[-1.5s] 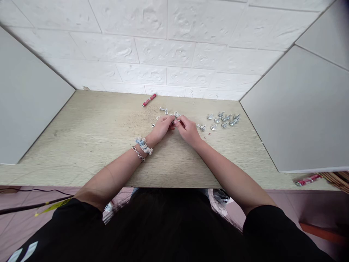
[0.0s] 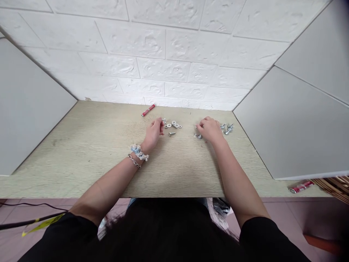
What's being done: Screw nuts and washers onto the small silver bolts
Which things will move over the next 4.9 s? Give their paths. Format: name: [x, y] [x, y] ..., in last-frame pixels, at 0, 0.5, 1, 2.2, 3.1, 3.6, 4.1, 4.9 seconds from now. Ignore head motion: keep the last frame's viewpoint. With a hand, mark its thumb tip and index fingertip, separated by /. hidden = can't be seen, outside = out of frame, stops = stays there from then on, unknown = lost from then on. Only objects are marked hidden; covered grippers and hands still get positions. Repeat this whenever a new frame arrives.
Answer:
small silver bolt: [172, 134] [171, 133] [173, 127] [170, 126] [174, 128] stops
flat silver washer: [177, 126] [177, 126] [177, 126] [178, 128] [179, 133] [181, 128] [177, 128] [175, 128]
left hand: [161, 119]/[163, 126] [174, 134]/[173, 133] [173, 128]/[175, 129] [171, 125]/[171, 128] [175, 128]/[174, 131] stops
right hand: [198, 124]/[199, 129] [203, 120]/[203, 124] [181, 132]/[178, 128] [181, 133]/[177, 130] [181, 134]/[178, 133] [181, 137]/[182, 135] [180, 128]/[175, 127] [179, 130]/[172, 126]

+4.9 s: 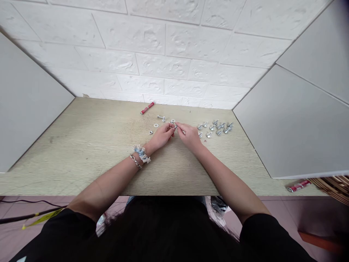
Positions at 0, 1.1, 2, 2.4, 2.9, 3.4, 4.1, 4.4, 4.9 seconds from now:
left hand: [175, 128]/[174, 132] [173, 124]/[174, 122] [175, 129]/[175, 129] [175, 129]/[176, 130] [175, 130]/[176, 131] stops

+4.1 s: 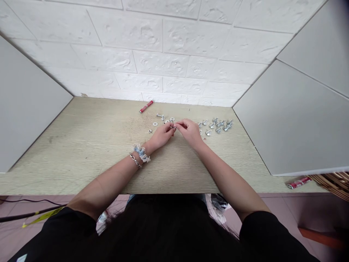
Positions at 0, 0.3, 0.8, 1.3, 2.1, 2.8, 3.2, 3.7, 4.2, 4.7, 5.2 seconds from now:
right hand: [175, 125]/[174, 127] [175, 126]/[173, 126] [176, 126]/[169, 124] [176, 126]/[172, 125] [176, 124]/[178, 129] [175, 126]/[172, 126] [176, 125]/[171, 124] [177, 126]/[172, 125] [176, 125]/[181, 133] [174, 128]/[175, 127] [175, 126]/[171, 123]

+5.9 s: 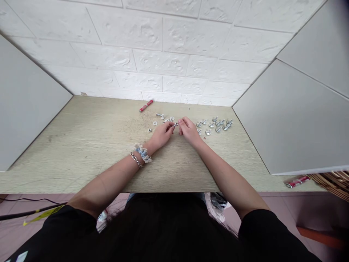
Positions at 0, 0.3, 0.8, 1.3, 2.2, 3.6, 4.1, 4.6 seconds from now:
right hand: [178, 118]/[179, 126] [176, 124]/[173, 122] [175, 127]/[170, 122] [174, 127]/[171, 124] [172, 125]/[180, 132] [173, 126]/[177, 131] [173, 123]/[180, 134] [177, 127]/[177, 125]

